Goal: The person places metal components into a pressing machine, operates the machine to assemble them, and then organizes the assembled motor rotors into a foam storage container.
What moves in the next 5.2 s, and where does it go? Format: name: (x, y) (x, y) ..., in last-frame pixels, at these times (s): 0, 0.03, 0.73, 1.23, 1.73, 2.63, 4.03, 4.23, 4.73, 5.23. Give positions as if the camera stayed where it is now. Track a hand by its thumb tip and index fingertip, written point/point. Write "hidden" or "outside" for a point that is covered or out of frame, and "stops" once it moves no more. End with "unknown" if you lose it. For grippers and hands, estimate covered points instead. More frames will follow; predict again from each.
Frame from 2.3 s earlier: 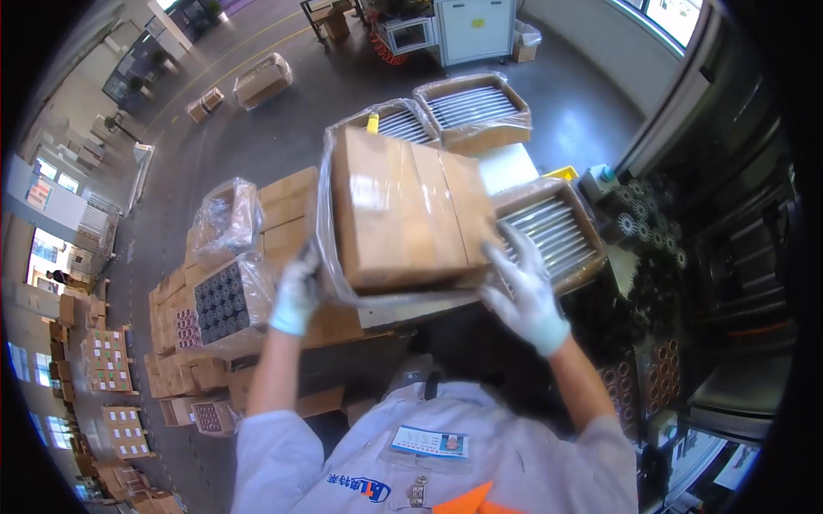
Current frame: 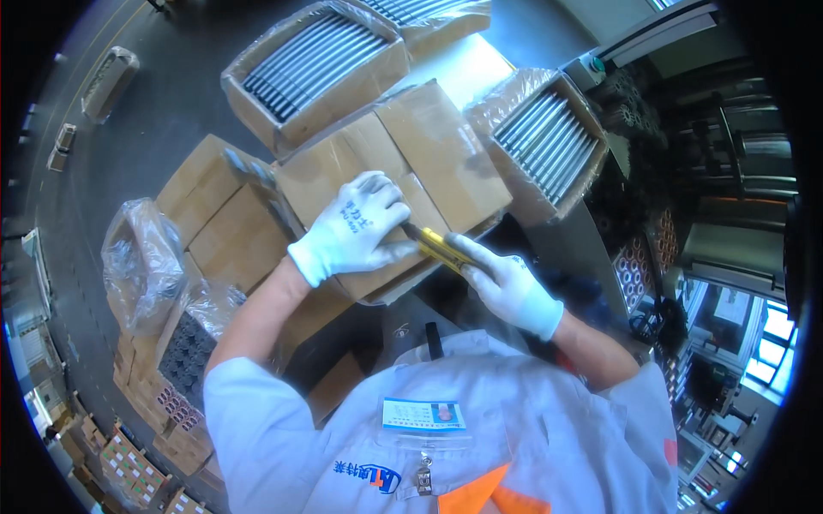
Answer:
yellow utility knife: (444, 249) (445, 250) (442, 149) (418, 117) (466, 140) (466, 140) hidden hidden hidden hidden
copper commutator ring: hidden hidden hidden hidden hidden (681, 228) hidden hidden (685, 162) hidden
assembled motor rotor: hidden hidden hidden hidden hidden (695, 155) (673, 326) (678, 324) (692, 319) (692, 319)
steel rotor lamination stack: hidden hidden hidden hidden hidden (642, 124) (642, 124) (642, 124) (642, 124) (625, 101)
left hand: (400, 245)/(403, 219) (404, 244)/(403, 220) (415, 204)/(408, 203) (403, 167)/(398, 171) (625, 220)/(637, 201) (666, 227)/(662, 216) (665, 146)/(661, 131) (665, 169)/(668, 154) (630, 82)/(634, 68) (596, 121)/(610, 112)
right hand: (470, 270)/(454, 233) (470, 272)/(454, 236) (466, 166)/(455, 138) (425, 165)/(408, 139) (599, 266)/(602, 249) (676, 251)/(681, 241) (665, 323)/(666, 332) (672, 337)/(684, 344) (646, 195)/(649, 184) (632, 181)/(634, 177)

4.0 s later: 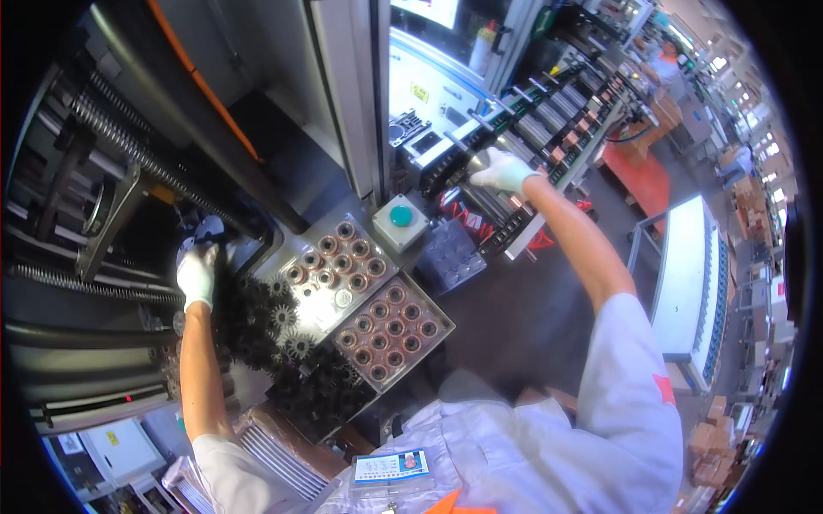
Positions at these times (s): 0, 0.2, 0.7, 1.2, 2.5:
assembled motor rotor: (480, 163) (477, 174) (465, 215) (465, 215) hidden
steel rotor lamination stack: (209, 405) (209, 405) (209, 405) (201, 421) (178, 371)
black star-shaped end insulator: hidden hidden hidden (262, 316) (184, 220)
left hand: (215, 247)/(200, 249) (243, 244)/(224, 232) (175, 392)/(156, 380) (234, 414)/(217, 401) (207, 379)/(187, 378)
right hand: (474, 180)/(489, 158) (497, 178)/(510, 142) (283, 338)/(268, 327) (274, 336)/(269, 328) (187, 213)/(178, 199)

